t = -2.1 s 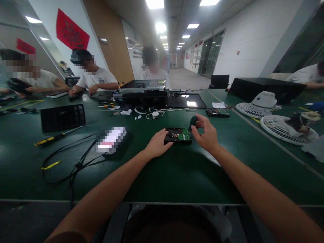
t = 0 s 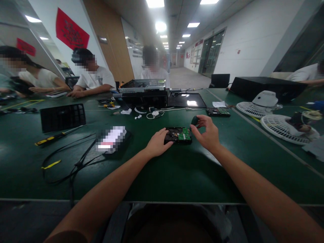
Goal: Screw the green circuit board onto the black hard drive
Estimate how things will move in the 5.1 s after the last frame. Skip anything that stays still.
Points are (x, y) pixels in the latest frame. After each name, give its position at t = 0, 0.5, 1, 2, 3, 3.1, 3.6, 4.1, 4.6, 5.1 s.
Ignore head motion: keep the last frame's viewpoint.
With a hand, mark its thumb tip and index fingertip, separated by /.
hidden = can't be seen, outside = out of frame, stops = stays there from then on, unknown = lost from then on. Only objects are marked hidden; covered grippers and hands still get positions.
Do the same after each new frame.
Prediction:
left hand: (172, 142)/(170, 131) (172, 142)/(170, 127) (175, 143)/(173, 130) (166, 131)/(164, 130) (163, 129)/(163, 130) stops

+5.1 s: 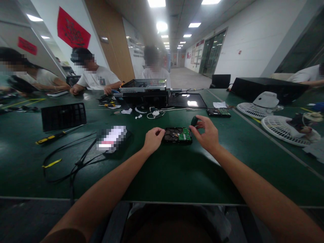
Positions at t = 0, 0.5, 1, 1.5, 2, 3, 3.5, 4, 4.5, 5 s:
left hand: (164, 130)/(165, 132) (164, 130)/(165, 132) (164, 130)/(165, 132) (164, 130)/(165, 132) (164, 130)/(165, 132) (187, 150)/(185, 154) unknown

